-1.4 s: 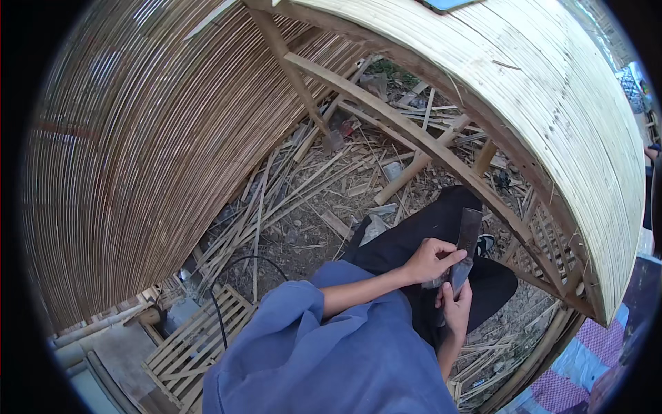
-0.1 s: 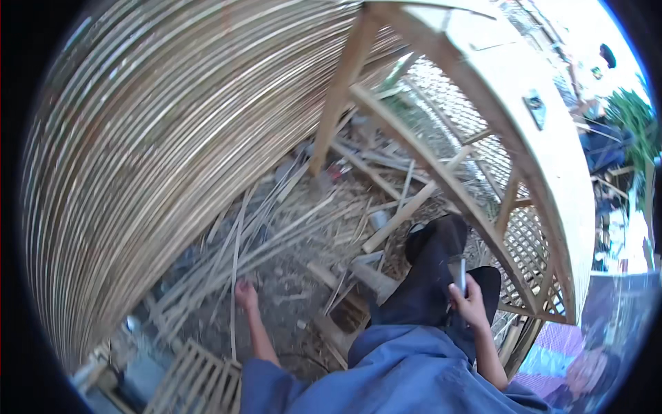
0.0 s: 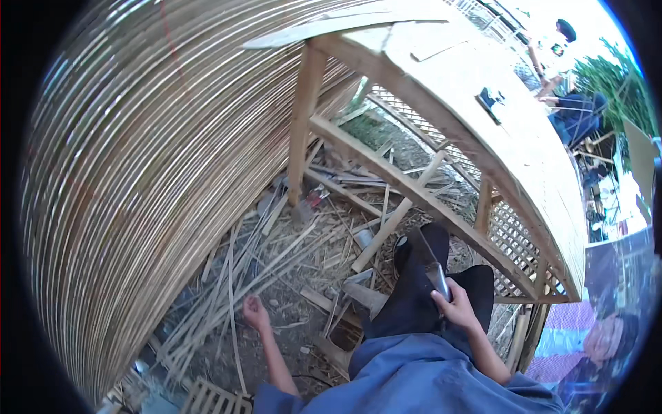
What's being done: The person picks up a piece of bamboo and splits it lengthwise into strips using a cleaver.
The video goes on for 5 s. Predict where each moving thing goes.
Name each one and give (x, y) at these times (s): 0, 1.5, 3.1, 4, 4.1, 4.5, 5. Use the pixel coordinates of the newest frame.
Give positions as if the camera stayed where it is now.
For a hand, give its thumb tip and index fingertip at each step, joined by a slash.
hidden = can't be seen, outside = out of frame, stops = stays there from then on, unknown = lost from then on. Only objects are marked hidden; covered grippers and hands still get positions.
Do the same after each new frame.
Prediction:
steel cleaver: (433, 265) (464, 274) (529, 321) (477, 391) (475, 388) (478, 392) (486, 386)
left hand: (255, 290)/(250, 287) (400, 38)/(385, 21) (520, 334)/(511, 323) (485, 333)/(483, 329) (487, 334)/(485, 329) (495, 329)/(492, 330) (484, 342)/(475, 338)
right hand: (433, 290)/(438, 289) (458, 296)/(454, 293) (521, 333)/(519, 325) (480, 389)/(484, 380) (480, 390)/(483, 381) (480, 391)/(483, 383) (486, 387)/(489, 379)

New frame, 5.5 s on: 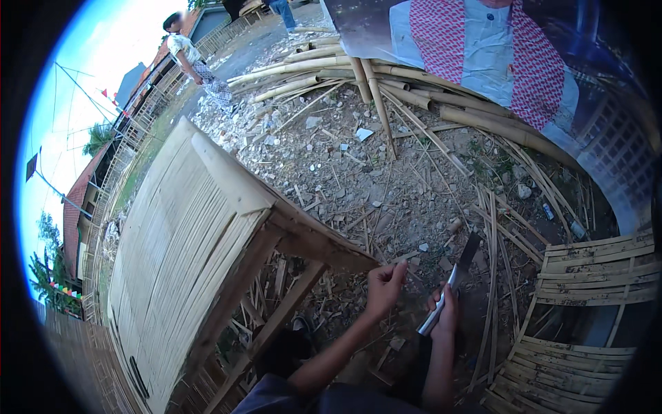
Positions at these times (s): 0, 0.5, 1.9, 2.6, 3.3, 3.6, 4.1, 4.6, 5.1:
steel cleaver: (457, 274) (385, 288) (301, 333) (283, 347) outside outside (260, 379) (263, 400) (269, 404)
long flat bamboo strip: hidden (113, 392) (130, 375) (126, 366) (160, 351) (211, 345) (218, 326) (223, 331) (219, 335)
left hand: (404, 263)/(407, 280) (134, 400)/(127, 398) (152, 412)/(147, 412) (147, 399)/(149, 400) (212, 411)/outside (240, 412)/outside (241, 410)/outside (253, 408)/(268, 407) (259, 404)/(276, 410)
right hand: (447, 282)/(440, 280) (371, 288)/(370, 294) (298, 348)/(298, 333) (284, 365)/(285, 352) outside/(236, 407) outside/(268, 403) (265, 399)/(290, 379) outside/(265, 386) outside/(283, 392)

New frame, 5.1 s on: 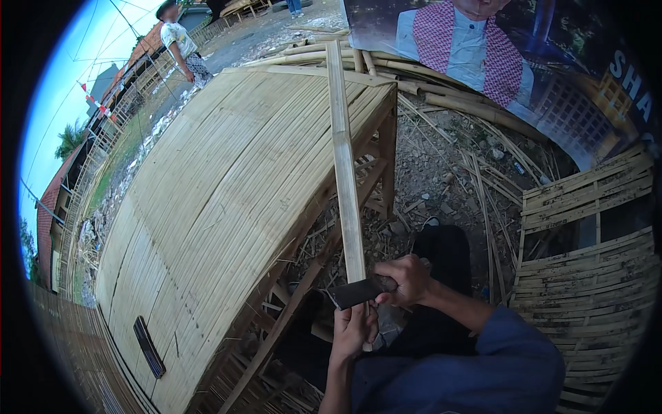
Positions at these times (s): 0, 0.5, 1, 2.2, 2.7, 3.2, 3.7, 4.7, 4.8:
steel cleaver: (370, 289) (370, 299) (375, 230) (235, 282) (163, 218) (188, 239) (185, 244) (188, 249) (179, 221)
long flat bamboo strip: (344, 181) (341, 190) (346, 205) (184, 153) (137, 153) (156, 167) (152, 189) (156, 208) (159, 210)
left hand: (358, 294)/(374, 299) (355, 299)/(369, 310) (352, 311)/(371, 321) (209, 308)/(235, 317) (166, 232)/(173, 231) (190, 254)/(188, 247) (189, 255)/(181, 246) (191, 256)/(184, 249) (192, 254)/(186, 250)
right hand: (371, 299)/(380, 273) (371, 310)/(384, 278) (370, 251)/(392, 230) (243, 301)/(242, 245) (164, 231)/(168, 195) (192, 249)/(186, 218) (193, 256)/(182, 228) (185, 261)/(195, 222) (179, 247)/(194, 209)

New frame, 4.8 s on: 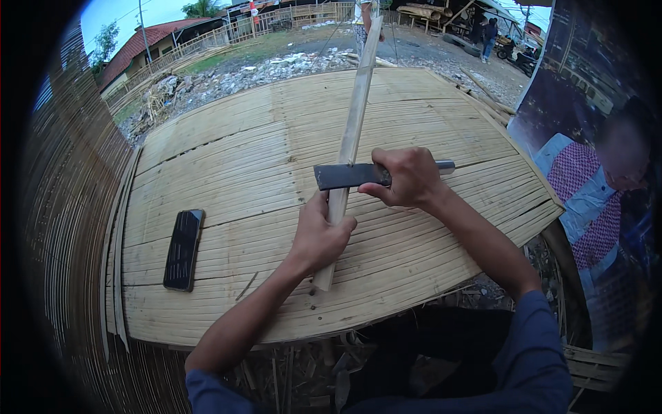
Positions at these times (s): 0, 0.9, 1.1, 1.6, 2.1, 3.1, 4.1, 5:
steel cleaver: (367, 175) (352, 203) (384, 153) (352, 203) (354, 196) (359, 193) (371, 195) (379, 182)
long flat bamboo strip: (350, 145) (348, 146) (366, 138) (355, 146) (350, 142) (363, 117) (380, 124) (370, 150)
left hand: (351, 214)/(341, 203) (343, 237)/(337, 216) (350, 236)/(345, 211) (340, 239)/(339, 216) (338, 236)/(335, 217) (335, 227)/(328, 207) (355, 228)/(348, 205) (362, 237)/(375, 213)
right hand: (354, 200)/(384, 177) (346, 215)/(377, 188) (369, 172)/(399, 165) (348, 212)/(382, 188) (349, 211)/(381, 188) (356, 203)/(387, 181) (362, 212)/(389, 179) (370, 199)/(380, 156)

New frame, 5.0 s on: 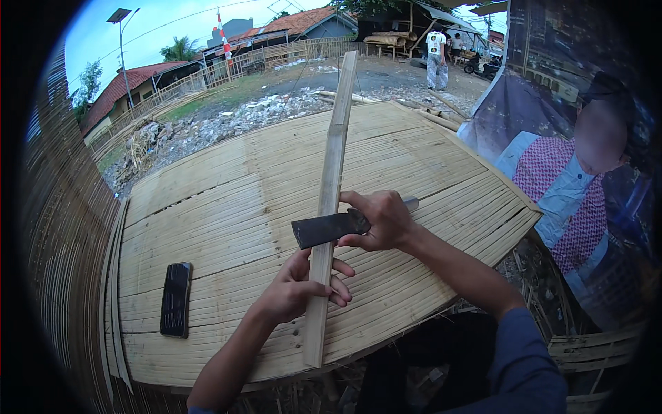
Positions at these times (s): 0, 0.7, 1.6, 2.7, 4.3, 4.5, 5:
steel cleaver: (343, 225) (349, 230) (365, 232) (339, 243) (312, 243) (319, 247) (319, 262)
long flat bamboo strip: (330, 197) (329, 202) (339, 208) (318, 211) (272, 198) (277, 194) (302, 191)
left hand: (331, 279)/(343, 254) (324, 247)/(328, 270) (335, 253)/(334, 274) (326, 274)/(319, 252) (261, 232)/(285, 208) (264, 232)/(293, 208) (285, 229)/(305, 217)
right hand: (336, 243)/(343, 199) (339, 240)/(364, 215) (356, 238)/(372, 206) (331, 261)/(349, 228) (302, 260)/(314, 230) (314, 267)/(326, 235) (315, 280)/(335, 246)

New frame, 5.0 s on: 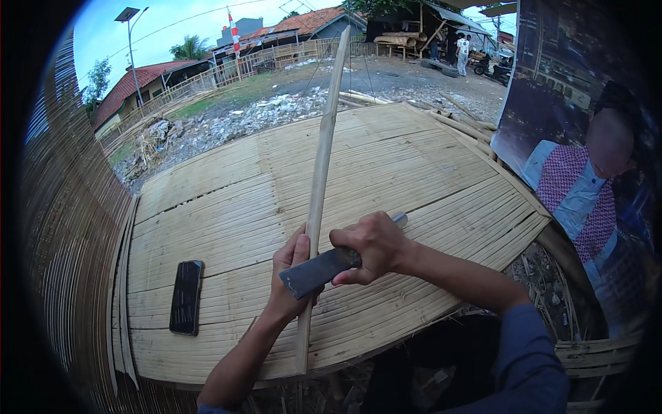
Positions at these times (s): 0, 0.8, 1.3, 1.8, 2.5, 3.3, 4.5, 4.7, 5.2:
steel cleaver: (333, 263) (336, 259) (357, 198) (339, 222) (345, 219) (352, 211) (340, 239) stops
long flat bamboo strip: (318, 191) (325, 205) (324, 207) (315, 202) (323, 204) (329, 192) (328, 200) (326, 200) (323, 205)
left hand: (301, 229)/(320, 218) (308, 229)/(326, 218) (310, 230)/(323, 217) (305, 226)/(313, 249) (307, 235)/(321, 238) (309, 235)/(327, 224) (321, 244)/(330, 246) (320, 241)/(329, 243) (322, 245)/(327, 249)
right hand: (329, 281)/(350, 246) (332, 278)/(353, 244) (346, 211)/(372, 199) (329, 237)/(356, 220) (334, 235)/(361, 217) (341, 226)/(369, 210) (334, 258)/(362, 232) (333, 257)/(362, 231) (329, 253)/(358, 230)

